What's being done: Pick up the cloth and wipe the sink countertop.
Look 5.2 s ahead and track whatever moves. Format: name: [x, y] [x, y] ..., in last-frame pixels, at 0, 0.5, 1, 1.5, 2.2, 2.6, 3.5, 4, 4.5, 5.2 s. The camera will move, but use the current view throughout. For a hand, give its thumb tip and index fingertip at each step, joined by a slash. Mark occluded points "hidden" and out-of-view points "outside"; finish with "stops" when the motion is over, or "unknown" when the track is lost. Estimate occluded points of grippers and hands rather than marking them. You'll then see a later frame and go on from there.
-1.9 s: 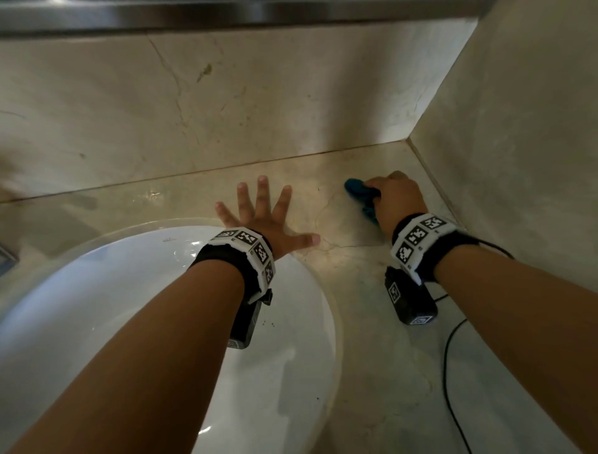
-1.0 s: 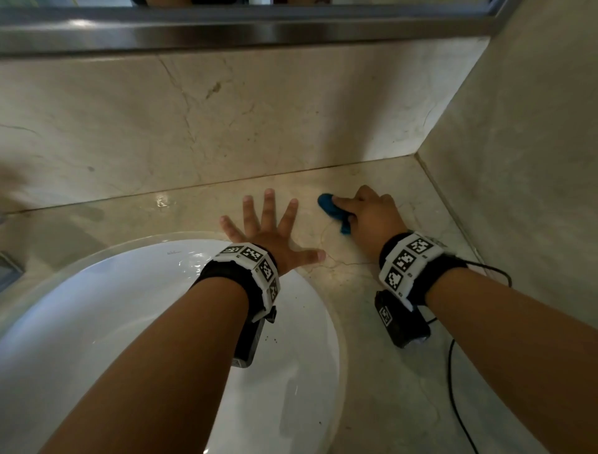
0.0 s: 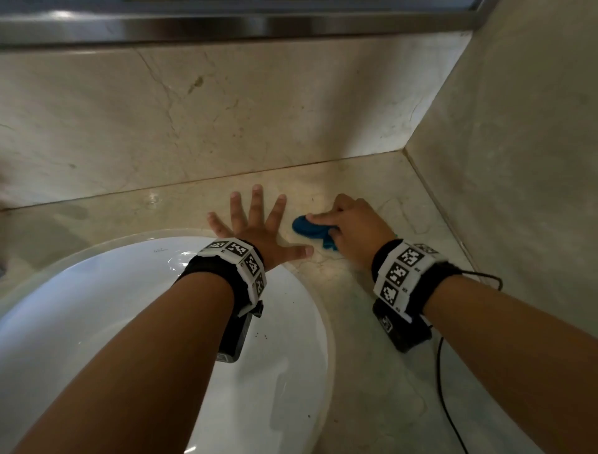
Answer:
blue cloth: [317, 230] [347, 181] [341, 200] [374, 176] [333, 246] [376, 210] [355, 287] [349, 284] [361, 239] [372, 241]
left hand: [315, 250]/[282, 195] [315, 250]/[282, 195] [315, 248]/[282, 195] [314, 249]/[283, 195] [314, 249]/[283, 196] [313, 247]/[283, 196] [325, 270]/[313, 227] [339, 296]/[312, 227] [340, 308]/[312, 227] [341, 308]/[313, 227]
right hand: [324, 221]/[316, 214] [352, 191]/[351, 167] [343, 203]/[336, 192] [378, 186]/[377, 165] [341, 246]/[326, 227] [381, 210]/[377, 196] [369, 286]/[347, 273] [362, 281]/[339, 266] [355, 230]/[360, 227] [371, 249]/[373, 232]

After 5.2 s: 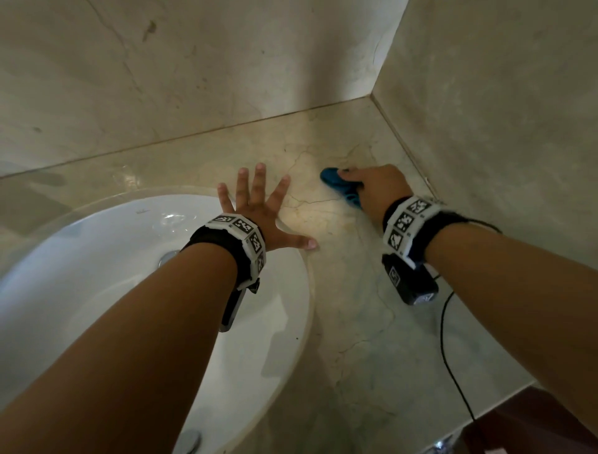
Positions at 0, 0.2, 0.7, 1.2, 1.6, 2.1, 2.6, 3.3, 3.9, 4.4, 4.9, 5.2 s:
blue cloth: [344, 184] [344, 194] [349, 196] [321, 239] [331, 180] [301, 158] [275, 181] [332, 244] [387, 218] [382, 219] [367, 241] [371, 219]
left hand: [317, 244]/[287, 175] [317, 244]/[287, 175] [318, 243]/[287, 174] [313, 248]/[285, 177] [294, 220]/[277, 177] [253, 195]/[217, 153] [257, 196]/[218, 152] [307, 227]/[299, 190] [347, 247]/[327, 199] [337, 239]/[324, 199] [333, 249]/[320, 211] [333, 248]/[321, 209]
right hand: [343, 191]/[344, 176] [353, 198]/[342, 173] [357, 195]/[345, 179] [330, 237]/[312, 221] [344, 191]/[337, 165] [314, 172]/[301, 142] [281, 184]/[260, 169] [334, 250]/[318, 230] [396, 217]/[396, 209] [387, 215]/[389, 210] [361, 242]/[375, 240] [387, 231]/[371, 197]

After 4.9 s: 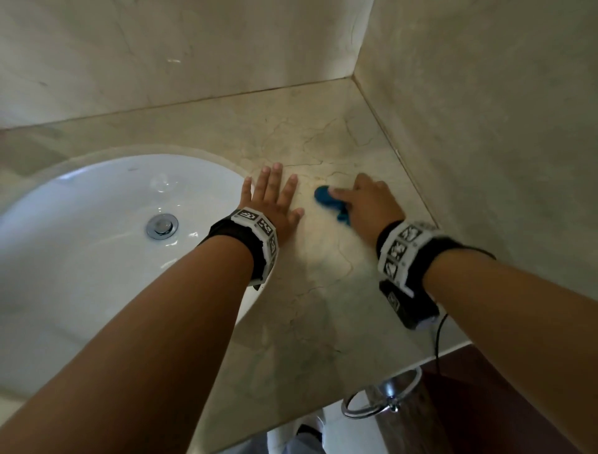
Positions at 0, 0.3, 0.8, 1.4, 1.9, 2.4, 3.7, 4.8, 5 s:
blue cloth: [334, 201] [341, 184] [332, 205] [322, 176] [349, 162] [324, 185] [344, 173] [349, 229] [350, 228]
left hand: [301, 207]/[293, 173] [302, 206]/[294, 172] [306, 195]/[296, 161] [308, 195]/[298, 160] [310, 196]/[298, 160] [311, 195]/[301, 159] [300, 147]/[304, 140] [304, 190]/[309, 188] [312, 198]/[318, 195]
right hand: [327, 201]/[342, 201] [355, 195]/[342, 164] [350, 208]/[332, 191] [336, 193]/[320, 164] [346, 178]/[357, 149] [336, 207]/[319, 182] [373, 183]/[386, 181] [378, 206]/[378, 204] [383, 204]/[380, 198]

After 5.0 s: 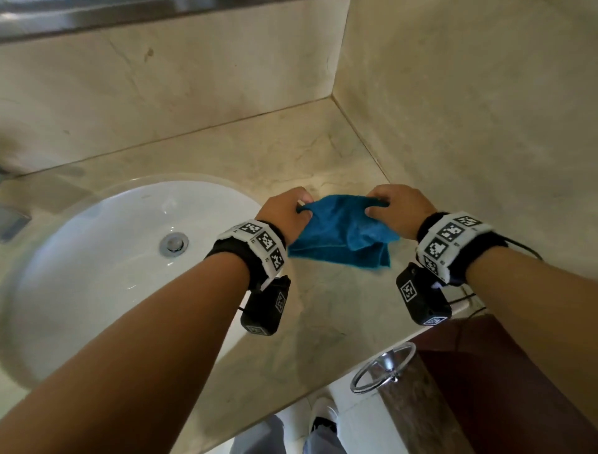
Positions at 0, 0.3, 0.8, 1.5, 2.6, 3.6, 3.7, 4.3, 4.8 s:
blue cloth: [342, 230] [337, 211] [342, 205] [345, 235] [331, 187] [328, 180] [316, 196] [348, 181] [334, 218]
left hand: [307, 208]/[312, 205] [310, 188]/[308, 205] [316, 196]/[323, 193] [320, 209]/[326, 198] [299, 214]/[284, 178] [298, 213]/[284, 179] [293, 208]/[285, 178] [289, 203]/[283, 177] [293, 216]/[285, 188]
right hand: [367, 207]/[364, 202] [368, 196]/[359, 196] [348, 202]/[360, 189] [373, 213]/[364, 184] [333, 197]/[330, 177] [316, 192]/[315, 169] [307, 207]/[302, 183] [356, 205]/[342, 168] [332, 227]/[323, 208]

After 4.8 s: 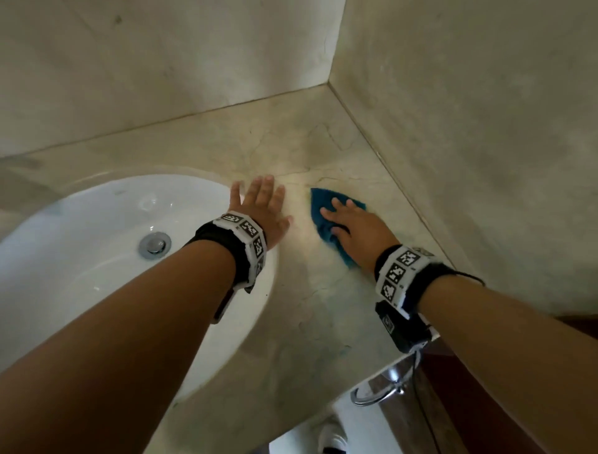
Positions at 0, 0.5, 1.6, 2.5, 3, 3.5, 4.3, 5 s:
blue cloth: [335, 217] [322, 251] [363, 236] [377, 226] [380, 248] [368, 261] [350, 282] [331, 313]
left hand: [289, 215]/[280, 184] [327, 344]/[267, 282] [337, 407]/[269, 304] stops
right hand: [333, 226]/[322, 206] [332, 267]/[298, 242] [377, 252]/[347, 221] [390, 252]/[363, 214] [394, 274]/[369, 234] [366, 277]/[350, 244] [339, 301]/[324, 267] [318, 338]/[302, 299]

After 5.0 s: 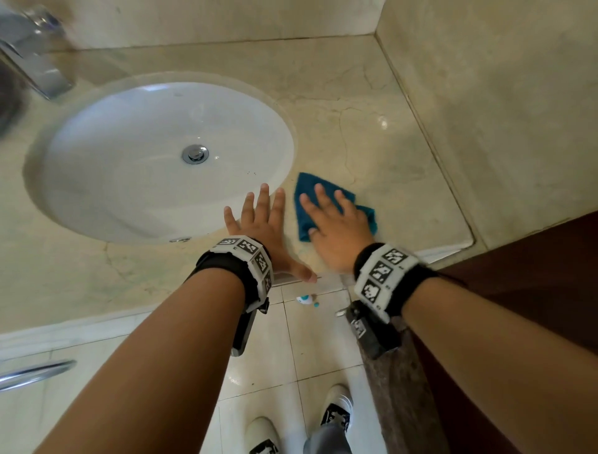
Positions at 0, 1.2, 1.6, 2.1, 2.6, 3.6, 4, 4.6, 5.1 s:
blue cloth: [328, 207] [347, 226] [308, 221] [273, 235] [313, 220] [311, 218] [318, 225] [329, 207] [307, 201]
left hand: [316, 278]/[280, 187] [280, 292]/[240, 213] [276, 288]/[239, 214] stops
right hand: [312, 225]/[306, 191] [333, 228]/[347, 193] [301, 231]/[295, 195] [255, 247]/[252, 209] [289, 227]/[294, 193] [291, 228]/[292, 195] [294, 235]/[301, 200] [309, 217]/[315, 185] [288, 211]/[289, 180]

